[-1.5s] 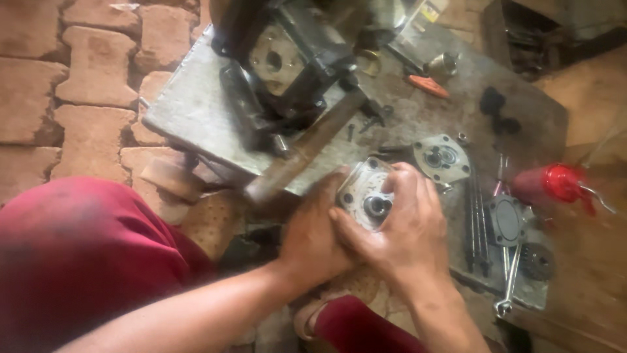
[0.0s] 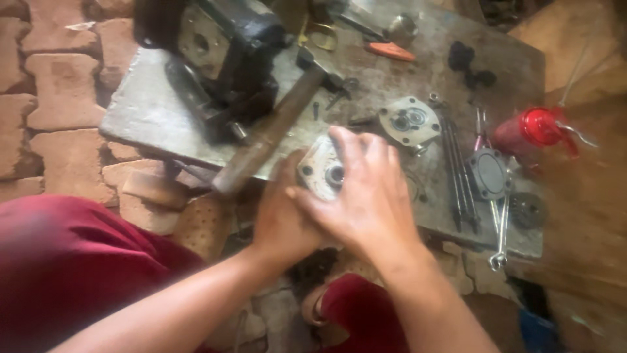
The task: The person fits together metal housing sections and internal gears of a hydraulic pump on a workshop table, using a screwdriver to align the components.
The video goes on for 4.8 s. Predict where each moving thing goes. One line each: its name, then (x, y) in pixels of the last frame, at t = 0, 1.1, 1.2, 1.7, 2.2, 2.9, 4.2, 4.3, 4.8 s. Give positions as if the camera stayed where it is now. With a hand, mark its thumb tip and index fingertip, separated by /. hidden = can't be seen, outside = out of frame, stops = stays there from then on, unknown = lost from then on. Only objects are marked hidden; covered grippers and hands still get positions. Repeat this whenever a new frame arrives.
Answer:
cream metal pump cover plate: (326, 170) (335, 170) (335, 169) (347, 170) (329, 170) (321, 170) (335, 158) stops
pump gear housing with dark mounting flange: hidden (319, 199) (326, 201) (340, 196) (354, 191) (346, 193) (343, 209) stops
small steel shaft coupling sleeve: (336, 176) (333, 172) (332, 171) hidden hidden hidden (322, 157) stops
left hand: (349, 219)/(304, 148) (352, 215)/(308, 137) (351, 211)/(313, 135) (347, 197)/(348, 123) (303, 207)/(362, 142) (303, 211)/(367, 142) (340, 201)/(345, 121) stops
right hand: (294, 196)/(333, 125) (399, 180)/(417, 156) (390, 197)/(404, 170) (289, 193)/(364, 152) (277, 180)/(362, 148) (281, 193)/(361, 158) (365, 193)/(358, 166) (363, 188)/(354, 170) (354, 199)/(370, 194)

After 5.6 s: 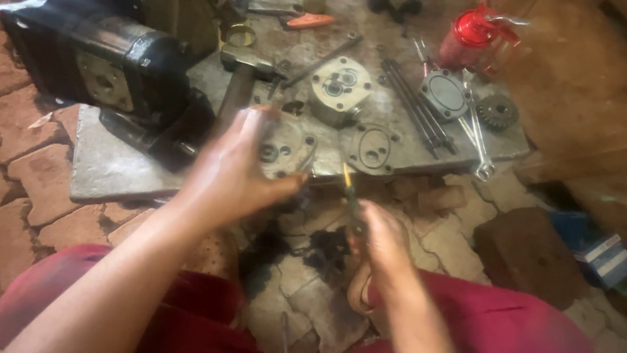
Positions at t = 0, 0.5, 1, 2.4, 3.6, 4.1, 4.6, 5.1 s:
cream metal pump cover plate: (284, 149) (286, 148) (287, 152) (290, 165) (276, 145) (275, 143) stops
screwdriver with green handle and yellow sleeve: (351, 196) (390, 217) (388, 206) (364, 162) (378, 160) (322, 156) (352, 156) (325, 161)
small steel shaft coupling sleeve: (268, 153) (272, 152) (273, 152) (279, 168) (263, 150) (262, 145) (260, 142) (257, 143)
left hand: (303, 181)/(276, 105) (303, 188)/(281, 103) (296, 206)/(294, 105) (302, 214)/(304, 120) (300, 192)/(290, 106) (300, 185)/(285, 98) (297, 184)/(282, 102) (296, 181)/(279, 103)
right hand: (368, 207)/(352, 204) (407, 238)/(405, 226) (403, 233)/(394, 200) (390, 186)/(383, 170) (374, 197)/(383, 158) (328, 176)/(337, 133) (326, 175)/(342, 148) (309, 187)/(325, 160)

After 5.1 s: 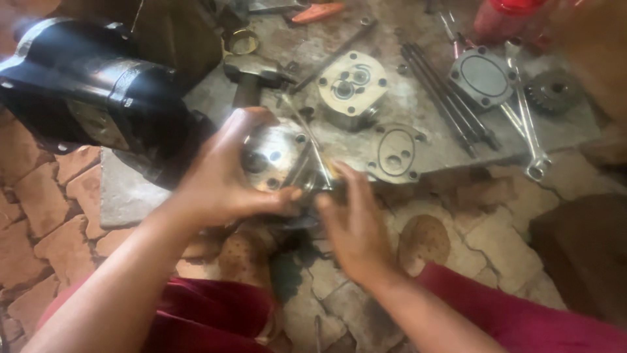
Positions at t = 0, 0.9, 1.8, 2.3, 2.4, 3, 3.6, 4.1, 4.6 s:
cream metal pump cover plate: (273, 155) (275, 153) (284, 170) (282, 169) (280, 165) (285, 167) (287, 166) (276, 145) (235, 129)
screwdriver with green handle and yellow sleeve: (331, 175) (379, 200) (332, 207) (365, 183) (361, 183) (343, 180) (335, 178) (338, 158) (413, 137)
small steel shaft coupling sleeve: (256, 162) (258, 160) (267, 173) (265, 173) (263, 171) (268, 174) (272, 174) (258, 155) (216, 147)
left hand: (300, 199)/(278, 113) (303, 197)/(273, 115) (308, 214)/(280, 125) (309, 214)/(277, 128) (310, 212)/(278, 127) (307, 212)/(280, 134) (312, 217)/(280, 123) (308, 197)/(266, 93) (278, 177)/(235, 95)
right hand: (320, 200)/(337, 166) (398, 233)/(391, 199) (348, 227)/(339, 201) (385, 206)/(381, 183) (382, 207)/(381, 185) (352, 191)/(353, 169) (351, 196)/(351, 174) (359, 181)/(356, 154) (423, 167)/(424, 142)

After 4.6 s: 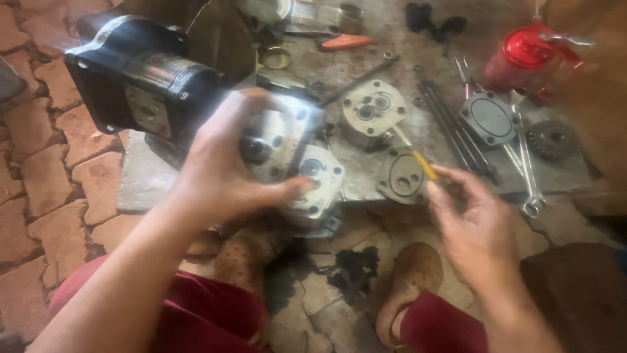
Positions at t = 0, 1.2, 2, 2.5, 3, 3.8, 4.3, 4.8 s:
cream metal pump cover plate: (274, 137) (318, 174) (341, 150) (315, 150) (290, 127) (227, 117) (199, 125) (213, 136)
grey spacer plate with oval seal and two holes: (405, 176) (405, 176) hidden hidden hidden (397, 176) (407, 182) (472, 163)
screwdriver with green handle and yellow sleeve: (425, 167) (433, 178) stops
small steel shaft coupling sleeve: (255, 150) (294, 188) (332, 175) (313, 176) (274, 160) (219, 137) (185, 146) (206, 155)
left hand: (306, 185)/(278, 108) (333, 230)/(307, 114) (316, 201)/(309, 145) (289, 191)/(265, 138) (268, 181)/(267, 145) (200, 150)/(215, 135) (170, 149)/(183, 134) (189, 158)/(196, 137)
right hand: (431, 195)/(433, 173) (339, 185)/(357, 163) (333, 178)/(323, 146) (313, 178)/(344, 93) (292, 172)/(327, 95) (389, 206)/(411, 147) (395, 213)/(425, 144) (602, 162)/(468, 105)

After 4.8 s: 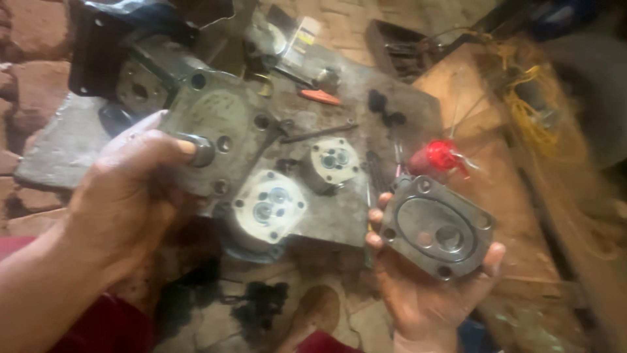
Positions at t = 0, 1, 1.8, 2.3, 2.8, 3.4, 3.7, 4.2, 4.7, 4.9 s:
cream metal pump cover plate: (215, 135) (261, 216) (256, 173) (248, 167) (232, 146) (198, 142) (184, 133) (187, 125) stops
grey spacer plate with oval seal and two holes: (436, 228) (463, 243) (434, 221) (380, 230) (357, 225) (304, 211) (324, 192) (320, 178) (276, 202) (272, 194)
small steel shaft coupling sleeve: (199, 151) (220, 190) (247, 187) (238, 182) (223, 162) (191, 158) (173, 148) (178, 141) stops
left hand: (183, 148)/(194, 129) (210, 215)/(210, 223) (241, 188)/(239, 168) (233, 180)/(229, 160) (215, 164)/(209, 141) (186, 155)/(183, 128) (166, 148)/(163, 120) (170, 144)/(163, 126) (173, 142)/(166, 119) (173, 142)/(168, 122)
right hand: (505, 248)/(425, 182) (519, 206)/(453, 137) (511, 216)/(432, 147) (311, 258)/(433, 221) (405, 217)/(356, 190) (327, 181)/(314, 186) (353, 170)/(350, 169) (321, 175)/(340, 156) (271, 211)/(274, 186) (254, 220)/(266, 202)

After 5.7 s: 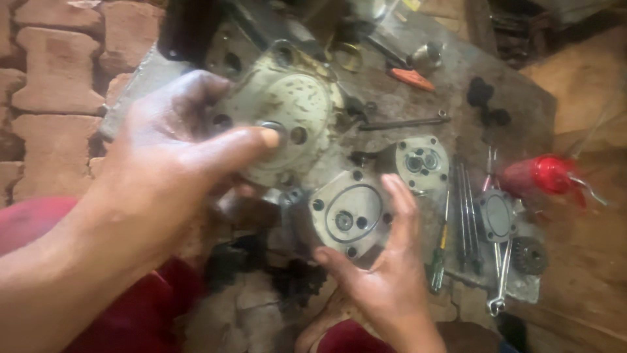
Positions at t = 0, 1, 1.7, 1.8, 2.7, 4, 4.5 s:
cream metal pump cover plate: (282, 118) (303, 118) (330, 134) (331, 135) (361, 183) (309, 117) (297, 127)
grey spacer plate with oval seal and two holes: (351, 215) (360, 214) (366, 210) (359, 203) (333, 210) stops
small steel shaft coupling sleeve: (271, 135) (291, 140) (316, 148) (317, 148) (345, 195) (360, 233) (356, 228)
left hand: (266, 139)/(257, 104) (292, 141)/(274, 103) (315, 150)/(304, 121) (310, 150)/(303, 125) (354, 200)/(342, 162) (284, 123)/(273, 116) (282, 126)/(275, 115)
right hand: (317, 250)/(389, 175) (325, 249)/(393, 194) (370, 233)/(409, 174) (337, 241)/(388, 179) (396, 214)/(407, 162) (343, 240)/(357, 214) (343, 241)/(345, 211)

